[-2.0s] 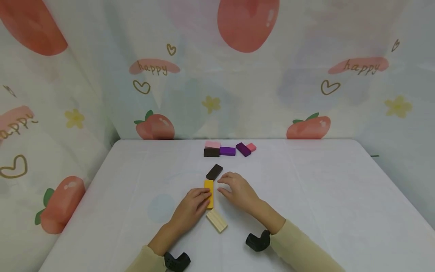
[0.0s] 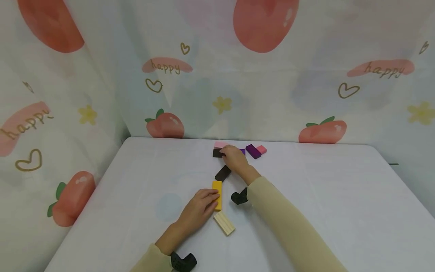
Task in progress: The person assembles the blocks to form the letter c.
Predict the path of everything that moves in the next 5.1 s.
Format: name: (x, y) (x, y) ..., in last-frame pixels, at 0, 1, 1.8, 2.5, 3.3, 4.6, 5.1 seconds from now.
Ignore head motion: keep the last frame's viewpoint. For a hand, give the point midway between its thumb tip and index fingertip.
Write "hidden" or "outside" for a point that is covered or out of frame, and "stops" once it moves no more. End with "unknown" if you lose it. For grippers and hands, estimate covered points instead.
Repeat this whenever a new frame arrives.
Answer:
dark brown block: (219, 153) (221, 156) (230, 159) (236, 161) (241, 169) (245, 181) (246, 185)
right hand: (229, 154) (232, 159) (241, 162) (247, 165) (252, 171) (256, 185) (257, 190)

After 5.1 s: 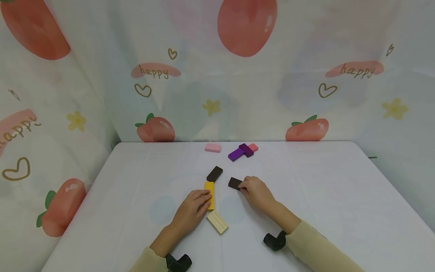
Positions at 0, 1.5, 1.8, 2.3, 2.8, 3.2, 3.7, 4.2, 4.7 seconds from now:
dark brown block: (236, 184) (239, 199) (240, 204) (241, 209) (242, 219) (242, 225) (240, 231) (239, 233) (239, 234)
left hand: (219, 199) (226, 212) stops
right hand: (247, 188) (251, 205) (252, 210) (253, 216) (255, 226) (255, 233) (254, 238) (252, 241) (251, 242)

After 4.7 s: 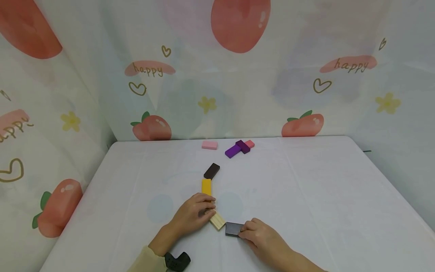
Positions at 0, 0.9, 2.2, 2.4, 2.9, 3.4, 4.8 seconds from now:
left hand: (223, 208) (223, 209) (223, 209) (223, 209) (222, 205) (217, 199) (217, 199)
right hand: (248, 237) (247, 238) (248, 238) (248, 238) (246, 236) (247, 205) (245, 161)

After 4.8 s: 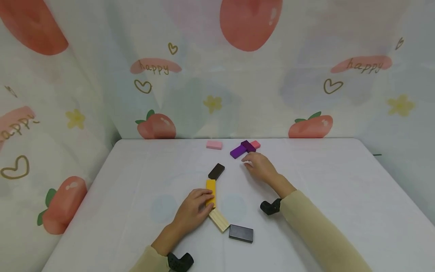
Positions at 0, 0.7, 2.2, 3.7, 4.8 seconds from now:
bright purple block: (238, 152) (236, 152) (233, 158) (229, 161) (229, 162)
right hand: (251, 163) (246, 155) (243, 159) (239, 163) (238, 164)

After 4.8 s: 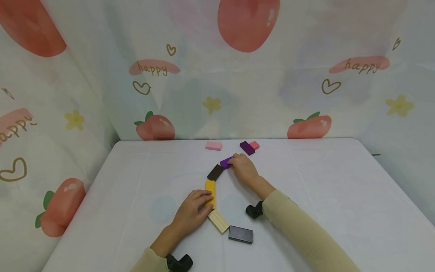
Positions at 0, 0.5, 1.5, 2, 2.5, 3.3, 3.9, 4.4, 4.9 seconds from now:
light pink block: (213, 146) (213, 146) (213, 146) (213, 146) (213, 146) (213, 146) (212, 145) (211, 145) (222, 145)
right hand: (237, 164) (237, 164) (237, 165) (237, 164) (235, 159) (229, 150) (224, 146) (222, 146) (234, 146)

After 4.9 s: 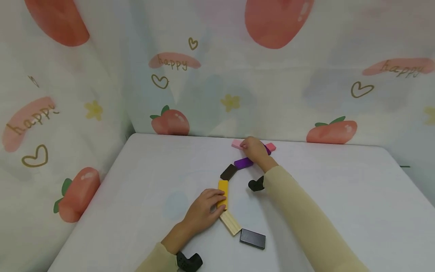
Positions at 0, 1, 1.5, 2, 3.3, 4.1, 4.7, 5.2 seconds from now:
light pink block: (238, 144) (255, 153) (265, 163) (269, 172) (272, 190) (276, 205) (278, 212) (281, 219)
right hand: (250, 147) (266, 158) (275, 168) (280, 178) (284, 198) (289, 213) (292, 220) (294, 226)

